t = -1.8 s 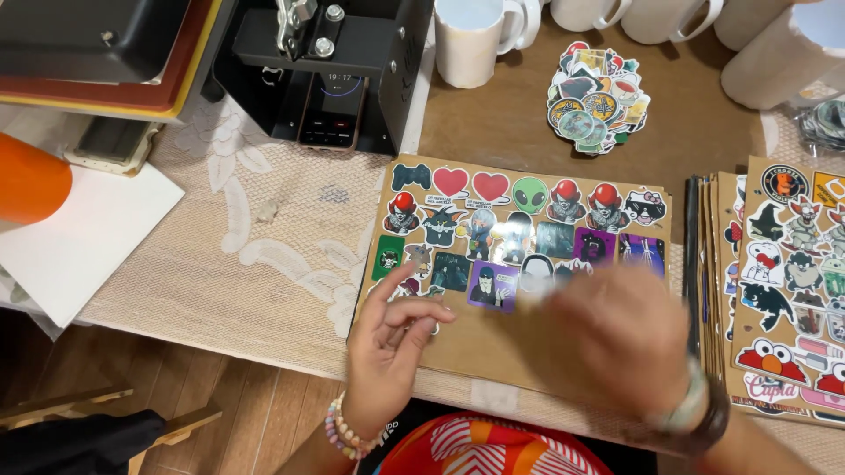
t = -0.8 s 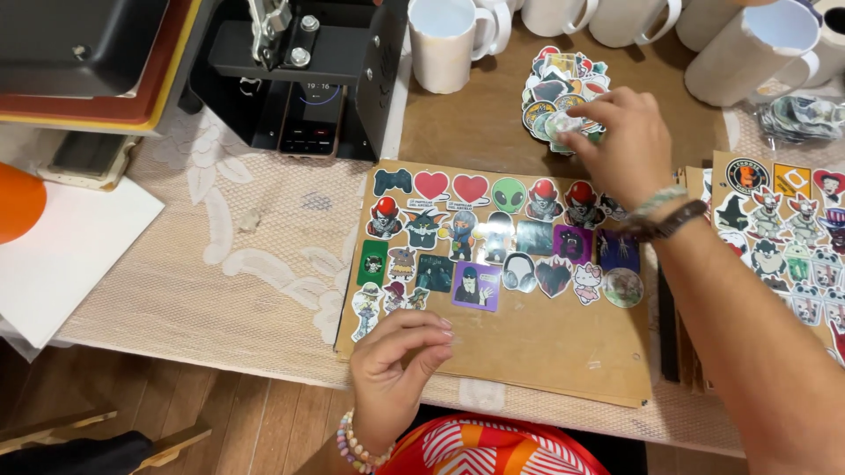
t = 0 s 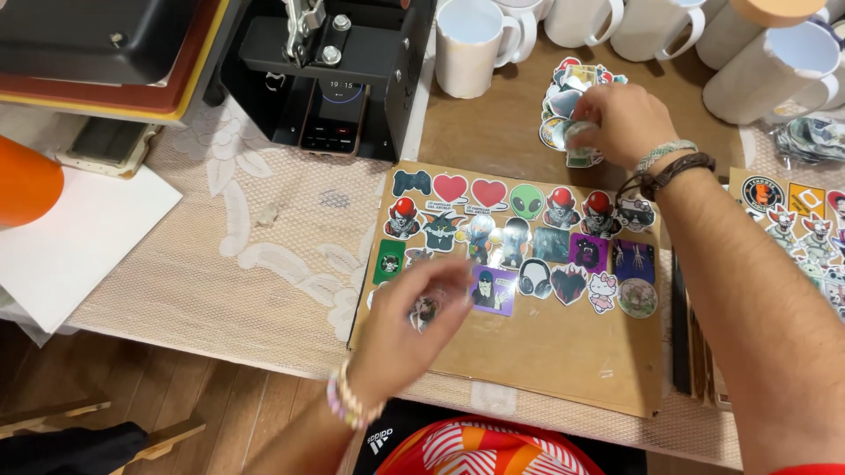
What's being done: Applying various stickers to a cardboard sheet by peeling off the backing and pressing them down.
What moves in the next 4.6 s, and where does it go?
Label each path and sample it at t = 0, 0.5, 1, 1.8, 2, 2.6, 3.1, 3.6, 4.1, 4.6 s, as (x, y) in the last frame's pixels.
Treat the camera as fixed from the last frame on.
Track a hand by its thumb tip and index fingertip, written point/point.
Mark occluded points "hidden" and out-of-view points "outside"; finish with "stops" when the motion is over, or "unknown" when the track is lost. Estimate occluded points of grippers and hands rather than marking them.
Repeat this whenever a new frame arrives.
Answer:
round pale green sticker: (580, 135) (528, 172) (496, 163) (510, 166) (503, 168) hidden hidden hidden hidden hidden
round blue-green sticker: hidden hidden (589, 110) (536, 160) (521, 164) (461, 126) stops
round green and pink sticker: (636, 297) (636, 297) (636, 297) (636, 297) (636, 297) (636, 297) (636, 297) (638, 298) (710, 382) (691, 368)
left hand: (469, 301)/(473, 266) (506, 175)/(501, 138) (483, 169)/(469, 136) (501, 174)/(483, 136) (503, 177)/(486, 136) (415, 123)/(381, 90) (462, 157)/(454, 116) (615, 370)/(646, 252) (617, 313)/(648, 277) (644, 359)/(658, 335)
right hand: (573, 144)/(580, 120) (538, 141)/(539, 129) (578, 126)/(595, 121) (536, 167)/(541, 148) (524, 168)/(528, 154) (475, 128)/(479, 106) (679, 249)/(674, 231) (640, 301)/(647, 285) (760, 447)/(719, 409) (701, 433)/(671, 403)

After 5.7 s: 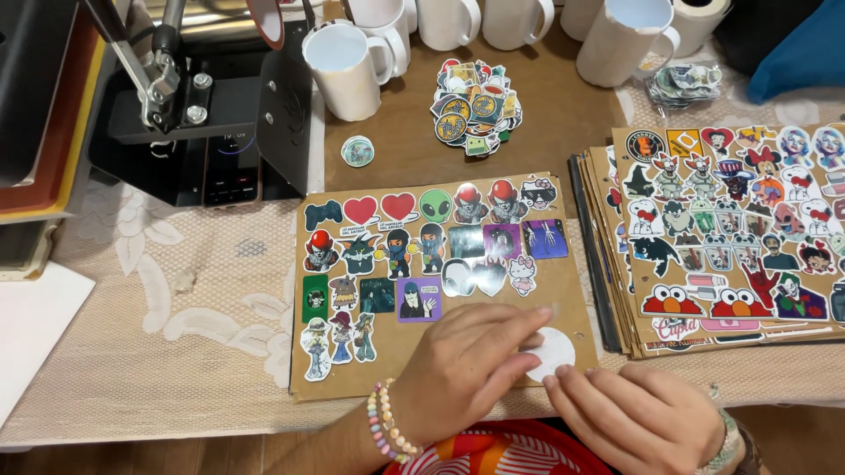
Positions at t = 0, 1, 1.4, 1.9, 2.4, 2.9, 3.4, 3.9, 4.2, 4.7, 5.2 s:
round green and pink sticker: (549, 354) (538, 372) (559, 360) (403, 142) (360, 151) stops
left hand: (534, 353)/(544, 311) (525, 360)/(505, 318) (479, 376)/(407, 338) (396, 375)/(340, 342) (372, 354)/(334, 313) (422, 351)/(388, 299) (423, 351)/(416, 303) (418, 356)/(418, 346) (489, 376)/(441, 290) (484, 363)/(438, 285) (479, 362)/(431, 282)
right hand: (575, 411)/(553, 382) (557, 370)/(549, 355) (587, 360)/(572, 343) (408, 160)/(418, 127) (371, 321)/(363, 307) (427, 359)/(416, 348) (464, 342)/(455, 333) (507, 313)/(483, 303) (544, 287)/(543, 280) (465, 315)/(467, 308) (494, 287)/(489, 280)

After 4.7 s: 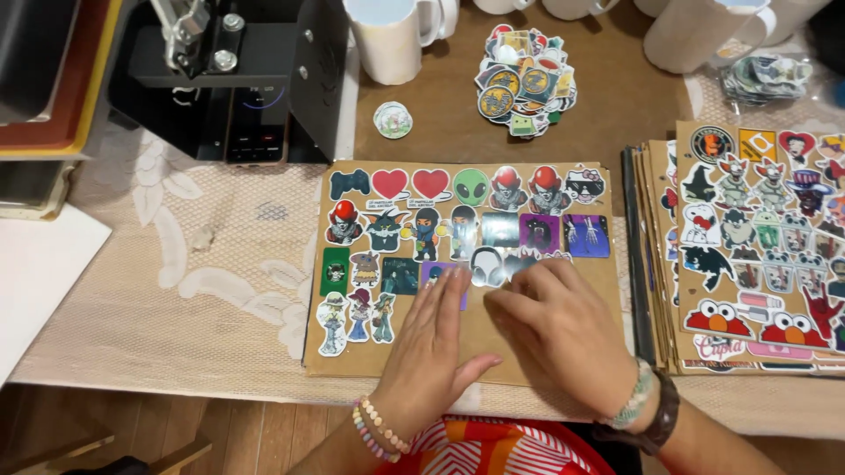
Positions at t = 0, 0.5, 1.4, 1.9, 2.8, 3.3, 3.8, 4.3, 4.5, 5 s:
green-clad cartoon character sticker: (383, 318) (383, 318) (382, 323) (381, 326) (404, 419) (402, 232) (383, 117) stops
maroon-hat cartoon character sticker: (359, 315) (359, 315) (359, 315) (359, 315) (359, 315) (359, 315) (359, 315) (359, 323) (366, 331) (393, 361)
left hand: (501, 358)/(463, 275) (498, 358)/(456, 271) (359, 328)/(352, 314) (395, 381)/(350, 252) (349, 345)/(327, 282) (356, 343)/(320, 302) (377, 371)/(305, 273) (383, 371)/(319, 264) (383, 373)/(315, 261) (384, 364)/(387, 348)
right hand: (490, 309)/(492, 302) (525, 284)/(519, 276) (480, 422)/(455, 332) (399, 327)/(400, 287) (435, 427)/(418, 433) (410, 216)/(411, 207) (364, 268)/(365, 254) (371, 302)/(378, 303) (341, 333)/(348, 337) (444, 373)/(424, 375)

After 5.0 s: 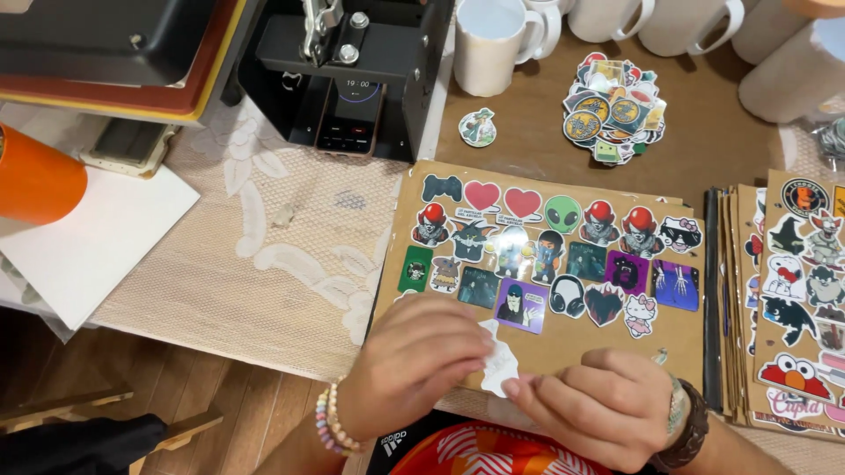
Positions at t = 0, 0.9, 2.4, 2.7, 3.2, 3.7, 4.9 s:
maroon-hat cartoon character sticker: (499, 360) (535, 355) (474, 132) stops
white-hat cartoon character sticker: (400, 329) (400, 329) (400, 329) (400, 329) (400, 329) (397, 328) (473, 400)
left hand: (484, 362)/(487, 347) (437, 298)/(430, 266) (431, 323)/(441, 286) (435, 330)/(444, 290) (426, 380)/(393, 250) (422, 384)/(380, 242) (454, 391)/(461, 373)
right hand: (534, 382)/(516, 380) (568, 383)/(557, 371) (476, 320)/(468, 306) (471, 307)/(455, 284) (421, 313)/(410, 286) (415, 306)/(412, 295) (521, 439)/(495, 425)

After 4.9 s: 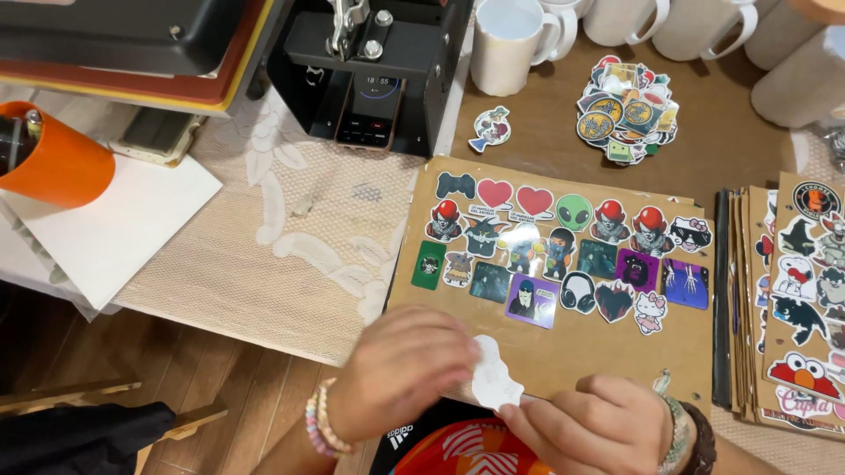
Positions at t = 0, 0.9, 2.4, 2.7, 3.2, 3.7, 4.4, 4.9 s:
white-hat cartoon character sticker: (491, 375) (515, 393) (528, 394) (523, 391) (562, 288) (499, 124) stops
left hand: (470, 371)/(476, 355) (492, 373)/(502, 357) (515, 385)/(513, 383) (508, 386)/(505, 379) (422, 301)/(433, 269) (329, 264)/(331, 236) (304, 208)/(301, 203) (302, 214)/(298, 195)
right hand: (533, 422)/(508, 408) (552, 423)/(532, 421) (551, 417)/(537, 416) (552, 416)/(537, 417) (583, 288)/(566, 302) (516, 128)/(533, 114) (633, 190)/(634, 197) (626, 216)/(626, 223)

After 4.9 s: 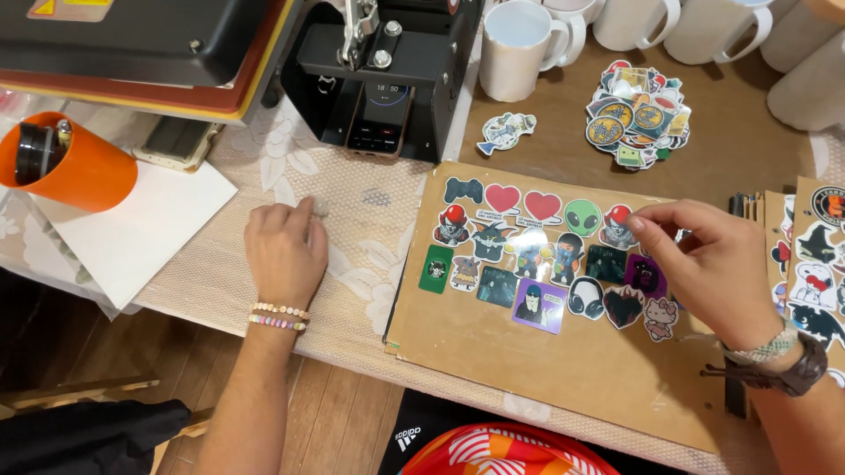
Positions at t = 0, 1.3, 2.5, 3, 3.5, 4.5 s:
crumpled wad of clear tape: (317, 207) (386, 233) (435, 270) stops
left hand: (314, 217)/(311, 199) (402, 301)/(381, 233) (451, 368)/(425, 269) stops
right hand: (635, 222)/(636, 228) (486, 350)/(486, 337) (478, 333)/(481, 330) (480, 334)/(481, 329) (475, 331)/(485, 326) (478, 333)/(476, 333)

